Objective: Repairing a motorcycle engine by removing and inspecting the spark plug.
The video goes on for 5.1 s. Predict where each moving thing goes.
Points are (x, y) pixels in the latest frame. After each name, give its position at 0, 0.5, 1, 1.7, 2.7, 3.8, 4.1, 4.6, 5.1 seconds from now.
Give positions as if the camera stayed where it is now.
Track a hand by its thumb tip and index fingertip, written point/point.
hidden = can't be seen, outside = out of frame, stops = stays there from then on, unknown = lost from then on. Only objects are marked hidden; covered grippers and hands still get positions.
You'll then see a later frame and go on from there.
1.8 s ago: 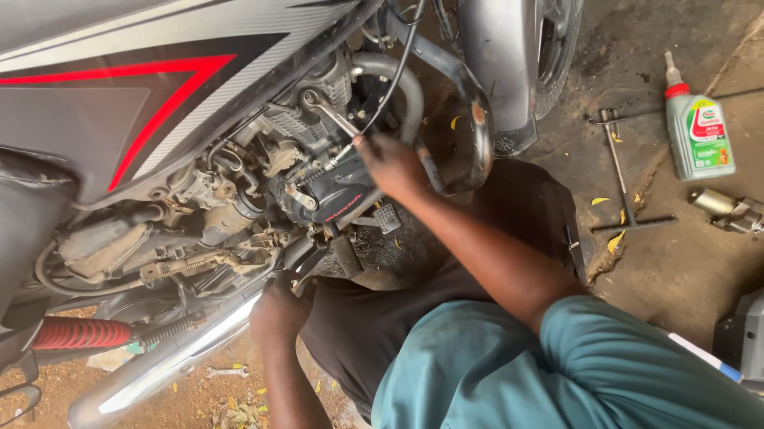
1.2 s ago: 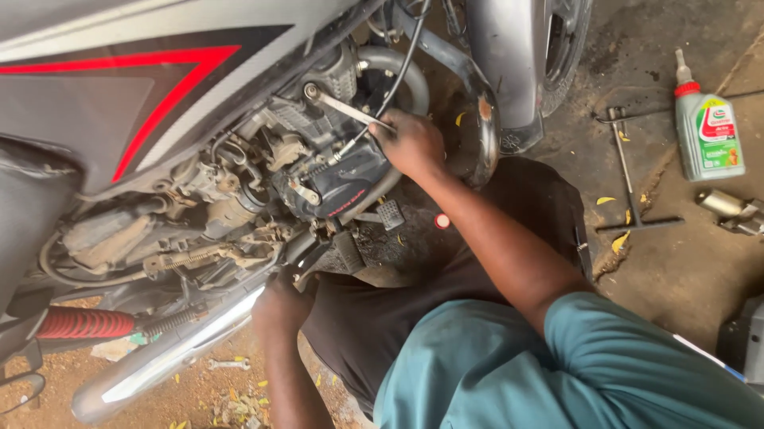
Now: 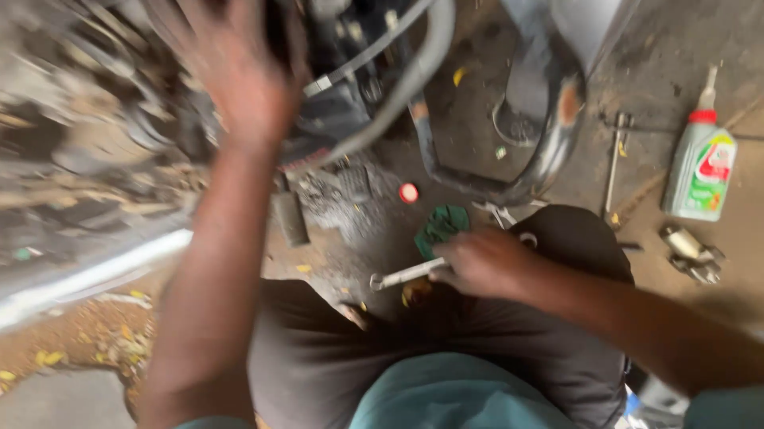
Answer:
silver double-ended ring spanner: (444, 262) (452, 246) (452, 239) (366, 67) (352, 72) (351, 68) outside (408, 67) (411, 254)
black spark plug cap: hidden hidden hidden (212, 9) outside (222, 15) (230, 5) (243, 18) hidden
right hand: (432, 279)/(448, 267) (440, 264)/(449, 253) (448, 252)/(464, 245) (362, 42)/(358, 65) (338, 16)/(339, 23) (346, 8)/(334, 8) outside/(399, 19) (379, 51)/(392, 81) (388, 274)/(401, 264)

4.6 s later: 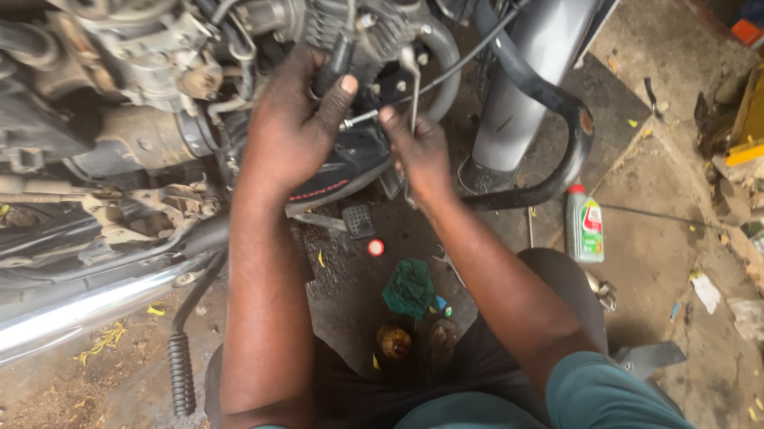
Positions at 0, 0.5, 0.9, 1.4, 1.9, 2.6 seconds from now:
silver double-ended ring spanner: (413, 126) (393, 298) (392, 316) (405, 316) (401, 320) (427, 308)
left hand: (351, 81)/(332, 73) (256, 91)/(233, 103) (192, 24)/(145, 3) outside (283, 47)/(271, 39) (322, 34)/(303, 20)
right hand: (393, 113)/(397, 137) (375, 319)/(383, 309) (379, 346)/(381, 330) (396, 343)/(387, 329) (397, 352)/(388, 337) (416, 346)/(413, 334)

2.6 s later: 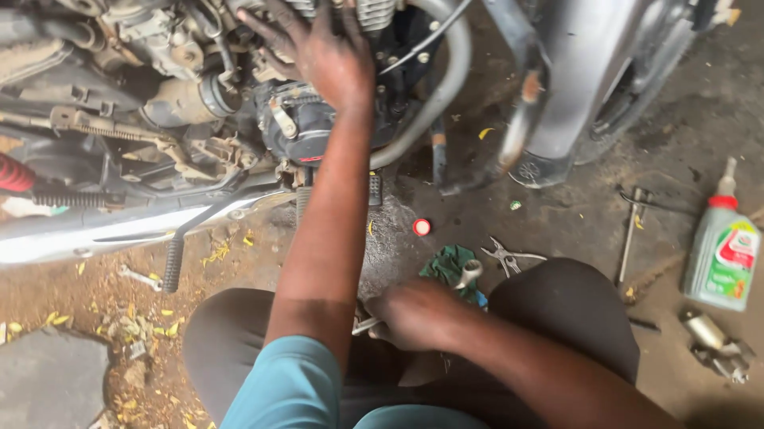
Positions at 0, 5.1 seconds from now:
silver double-ended ring spanner: (409, 305) (431, 300)
left hand: (342, 6)/outside (358, 48)/(341, 58)
right hand: (380, 336)/(386, 324) (400, 323)/(404, 310)

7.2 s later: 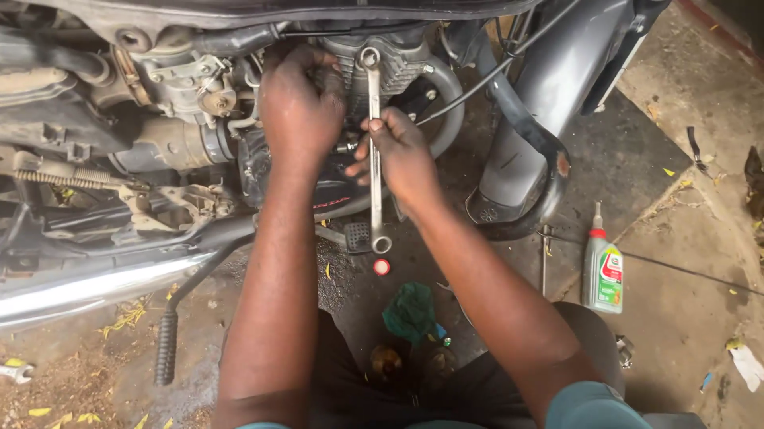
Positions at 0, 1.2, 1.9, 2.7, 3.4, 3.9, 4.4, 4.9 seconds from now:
silver double-ended ring spanner: (375, 150) (342, 153) (352, 156) (352, 160) (382, 147) (351, 157) (341, 146) (292, 138)
spark plug: (369, 57) (362, 78) (359, 76) (348, 77) (357, 78) (348, 76) (347, 69) (347, 69)
left hand: (325, 71)/(326, 63) (323, 77)/(320, 72) (326, 107)/(304, 71) (325, 120)/(301, 68) (324, 116)/(300, 66) (324, 115)/(296, 61) (352, 116)/(326, 91) (312, 87)/(290, 80)
right hand: (374, 122)/(363, 129) (351, 131)/(335, 136) (353, 134)/(344, 137) (351, 136)/(341, 144) (371, 131)/(369, 138) (344, 131)/(335, 132) (341, 140)/(335, 150) (343, 79)/(357, 70)

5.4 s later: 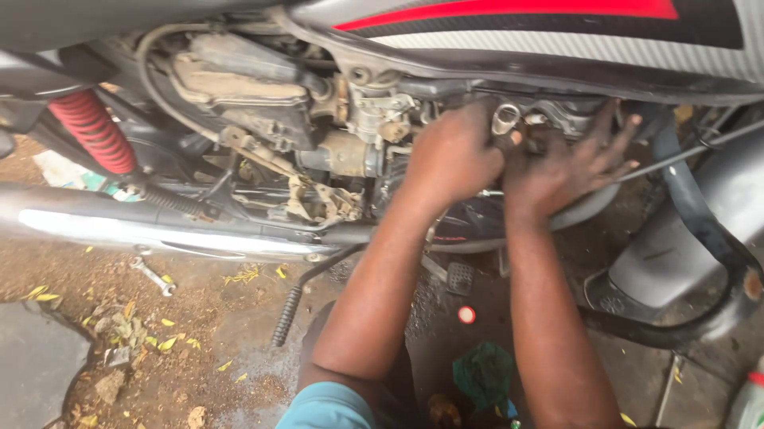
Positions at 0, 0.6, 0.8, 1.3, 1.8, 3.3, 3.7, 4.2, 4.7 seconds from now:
spark plug: (535, 119) (538, 117) (538, 116) (539, 115) (539, 110) (539, 106) (541, 107) (543, 105) (539, 112)
left hand: (501, 138)/(496, 106) (514, 133)/(496, 117) (513, 133)/(499, 121) (508, 138)/(495, 101) (508, 136)/(494, 117) (505, 143)/(493, 119) (508, 142)/(495, 122) stops
right hand: (521, 128)/(534, 136) (527, 127)/(540, 135) (527, 129)/(537, 141) (532, 114)/(545, 121) (531, 120)/(539, 121) (540, 110)/(551, 113) (539, 111)/(548, 114) (541, 116)/(551, 115) (541, 118)/(553, 116)

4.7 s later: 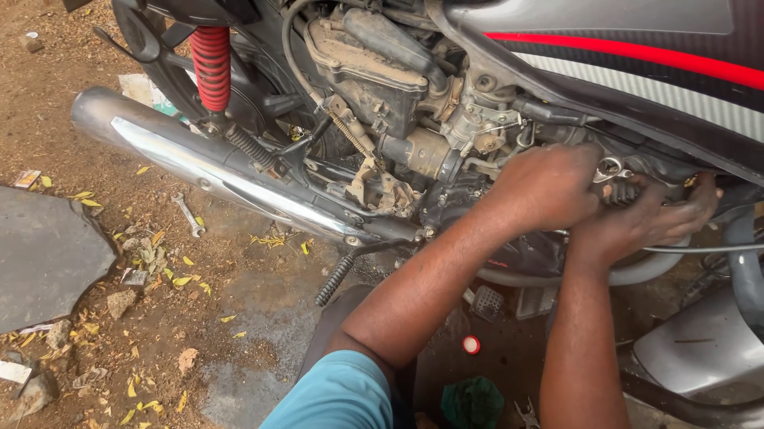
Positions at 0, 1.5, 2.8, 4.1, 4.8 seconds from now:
silver double-ended ring spanner: (565, 195) (563, 197) (562, 198) (557, 236) (514, 358)
left hand: (594, 194)/(585, 172) (591, 195)/(583, 175) (599, 196)/(583, 175) (585, 229)/(577, 207) (521, 377)/(522, 368)
right hand: (623, 180)/(635, 182) (625, 181)/(630, 184) (611, 176)/(623, 180) (622, 179)/(641, 186) (630, 165)/(647, 175)

